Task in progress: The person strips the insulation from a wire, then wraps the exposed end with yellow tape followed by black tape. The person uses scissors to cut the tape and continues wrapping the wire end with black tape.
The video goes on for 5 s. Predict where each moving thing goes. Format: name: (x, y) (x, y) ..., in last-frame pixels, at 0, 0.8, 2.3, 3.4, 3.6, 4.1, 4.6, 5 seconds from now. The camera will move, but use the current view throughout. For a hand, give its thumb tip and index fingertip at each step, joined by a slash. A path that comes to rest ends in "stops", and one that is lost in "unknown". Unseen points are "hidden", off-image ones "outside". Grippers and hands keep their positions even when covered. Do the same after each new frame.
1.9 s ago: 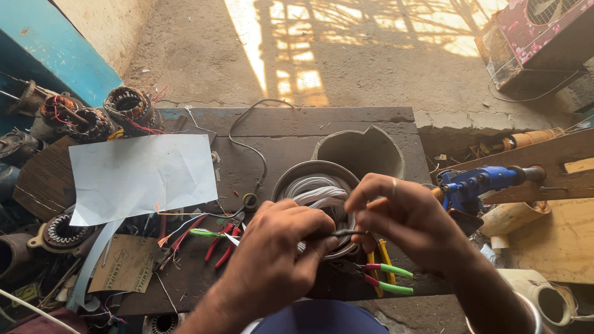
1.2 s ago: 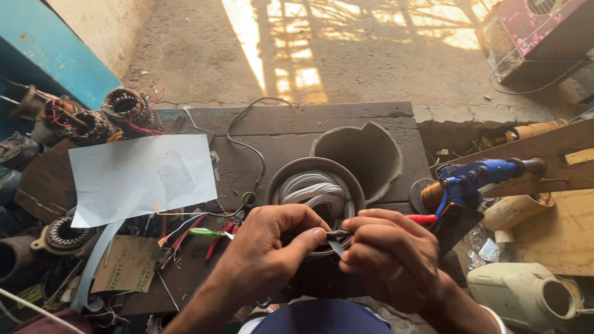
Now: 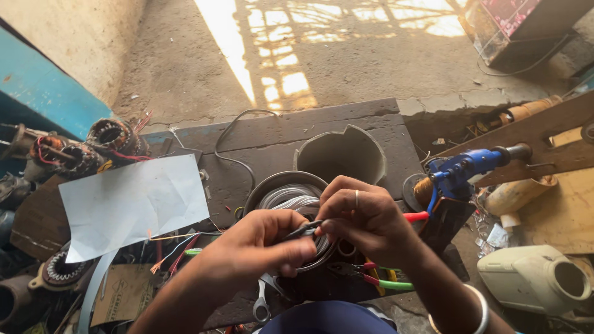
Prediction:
black electrical tape roll: (346, 248) hidden hidden (302, 306) (300, 305) (309, 256) (300, 257) (254, 246)
taped wire end of the motor winding: (308, 227) (320, 237) (298, 232) (298, 232) (298, 232) (298, 232) (303, 226) (293, 229)
left hand: (314, 246)/(312, 250) (319, 235)/(295, 240) (220, 256)/(224, 246) (286, 305)/(273, 294) (267, 275)/(265, 276) (262, 260)/(265, 228) (270, 243)/(277, 237) (278, 260)/(279, 249)
right hand: (322, 226)/(323, 224) (325, 238)/(326, 232) (346, 250)/(340, 238) (325, 333)/(328, 329) (321, 333)/(326, 328) (319, 289)/(309, 271) (313, 285)/(302, 269) (266, 267)/(260, 243)

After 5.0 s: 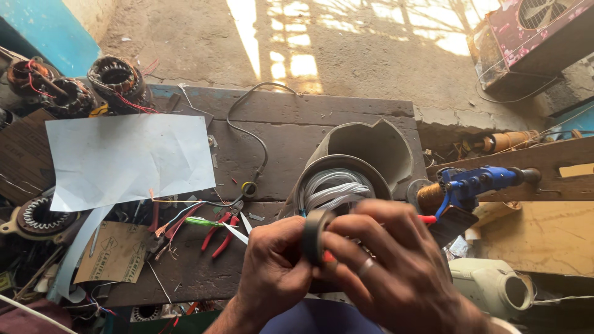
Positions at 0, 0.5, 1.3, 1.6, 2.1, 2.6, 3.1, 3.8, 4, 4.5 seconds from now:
black electrical tape roll: (317, 238) (334, 219) (340, 196) (340, 211) (362, 255) (334, 217) (339, 223) (361, 249) (360, 250) (337, 246)
taped wire end of the motor winding: (347, 226) (332, 226) (329, 229) (328, 230) (347, 231) (325, 238) (336, 230) (340, 233) (344, 226) hidden
left hand: (326, 255)/(330, 244) (326, 232)/(322, 215) (318, 235)/(315, 202) (324, 233)/(322, 209) (328, 241)/(335, 241) (321, 236)/(337, 245) (329, 235)/(327, 215) (325, 241)/(332, 238) (322, 238)/(330, 238) (324, 235)/(336, 241)
right hand: (328, 262)/(333, 237) (328, 203)/(352, 220) (318, 224)/(350, 217) (337, 212)/(352, 226) (362, 237)/(364, 225) (319, 250)/(345, 231) (334, 209)/(352, 224) (352, 233)/(354, 223) (366, 244)/(368, 233) (342, 254)/(333, 234)

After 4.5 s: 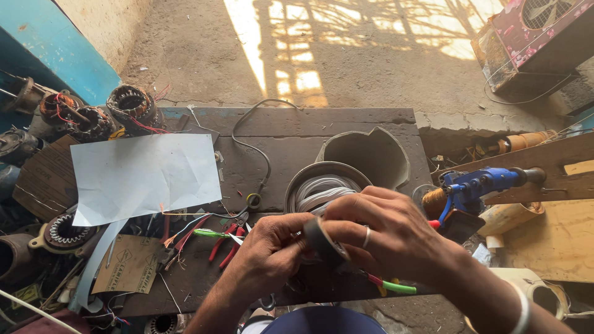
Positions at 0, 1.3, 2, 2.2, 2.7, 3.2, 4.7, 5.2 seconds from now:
black electrical tape roll: (326, 244) (346, 263) (338, 221) (345, 211) (351, 189) (358, 234) (350, 229) (345, 234)
taped wire end of the motor winding: hidden (342, 231) (335, 234) (332, 235) (340, 228) (347, 225) (341, 218) (358, 219)
left hand: (317, 236)/(329, 240) (321, 239)/(333, 236) (329, 236)/(345, 236) (332, 238)/(346, 235) (332, 243)/(343, 230) (334, 236)/(337, 218) (339, 231)/(335, 213) (331, 223)/(338, 238)
right hand: (332, 251)/(320, 232) (351, 224)/(359, 219) (333, 247)/(345, 224) (330, 244)/(349, 222) (337, 213)/(353, 208) (341, 204)/(366, 230) (345, 205)/(341, 217) (344, 239)/(356, 200)

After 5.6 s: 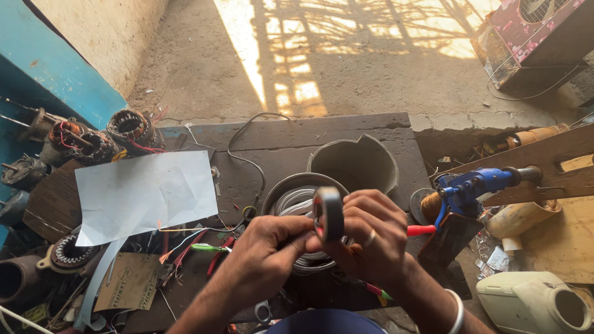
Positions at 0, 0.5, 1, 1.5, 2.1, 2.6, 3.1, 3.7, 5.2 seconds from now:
black electrical tape roll: (328, 214) (329, 228) (331, 240) (319, 275) (333, 244) (330, 215) (323, 240) (337, 207) (326, 215)
taped wire end of the motor winding: (330, 223) (324, 220) (318, 217) (320, 245) hidden hidden (320, 220) hidden hidden
left hand: (313, 236)/(319, 244) (320, 251)/(313, 241) (308, 224)/(312, 216) (304, 250)/(311, 261) (315, 232)/(325, 245) (321, 258)/(318, 254) (314, 230)/(314, 218) (316, 240)/(314, 250) (320, 252)/(310, 251)
right hand: (307, 241)/(326, 221) (308, 223)/(337, 237) (329, 217)/(325, 216) (334, 252)/(337, 238) (310, 249)/(332, 225) (320, 230)/(336, 236) (333, 219)/(330, 224) (317, 233)/(329, 226) (320, 227)/(331, 234)

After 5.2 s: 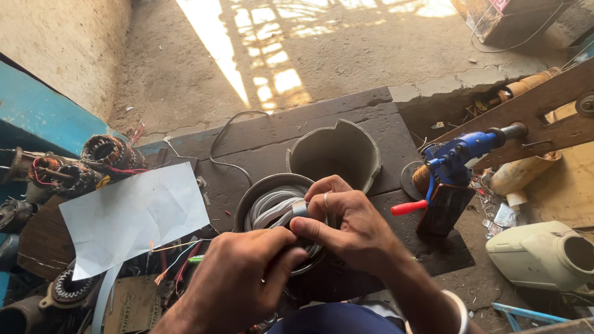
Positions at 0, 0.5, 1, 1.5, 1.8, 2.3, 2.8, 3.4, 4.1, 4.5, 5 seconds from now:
black electrical tape roll: (300, 213) (312, 237) (301, 201) (298, 237) (321, 225) (300, 208) (303, 219) (313, 192) (302, 240) (317, 204) (299, 192)
taped wire end of the motor winding: hidden (294, 218) (295, 217) (296, 217) (295, 212) (292, 205) (290, 198) hidden hidden hidden hidden
left hand: (297, 253)/(288, 253) (283, 220)/(288, 223) (290, 239)/(294, 243) (287, 227)/(286, 219) (293, 226)/(301, 240) (296, 245)/(282, 246) (283, 191)/(288, 192) (292, 208)/(296, 214) (288, 241)/(293, 226) (290, 218)/(289, 229) (303, 205)/(286, 194)
right hand: (295, 226)/(310, 231) (305, 234)/(308, 209) (293, 222)/(303, 216) (306, 211)/(310, 223) (292, 247)/(308, 213) (300, 218)/(305, 224) (311, 206)/(303, 205) (294, 220)/(304, 197) (307, 219)/(307, 227) (304, 219)/(299, 223) (304, 220)/(304, 229)

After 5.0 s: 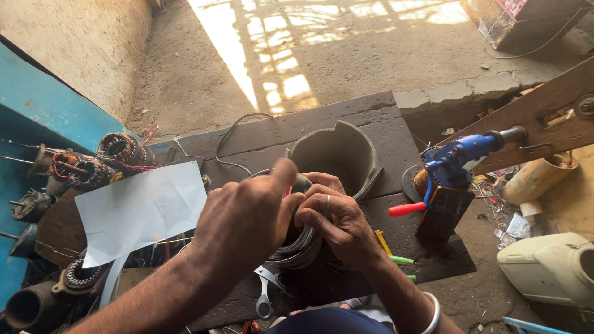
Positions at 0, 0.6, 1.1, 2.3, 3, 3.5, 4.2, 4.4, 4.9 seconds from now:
black electrical tape roll: (297, 188) (316, 229) (299, 239) (272, 213) (285, 240) (295, 237) (304, 269) (319, 282) (274, 207)
taped wire end of the motor winding: hidden hidden hidden (289, 244) (285, 218) (290, 207) (290, 225) (290, 231) (290, 246)
left hand: (299, 201)/(284, 189) (299, 271)/(289, 235) (313, 256)/(280, 233) (286, 237)/(265, 197) (278, 232)/(281, 232) (283, 221)/(288, 214) (302, 239)/(299, 230) (302, 255)/(306, 244) (293, 234)/(291, 223)
right hand: (301, 216)/(301, 225) (303, 226)/(302, 226) (298, 227)/(301, 228) (292, 246)/(303, 240) (297, 216)/(302, 225) (303, 232)/(315, 223) (321, 264)/(308, 258) (313, 232)/(300, 230) (296, 250)/(298, 245)

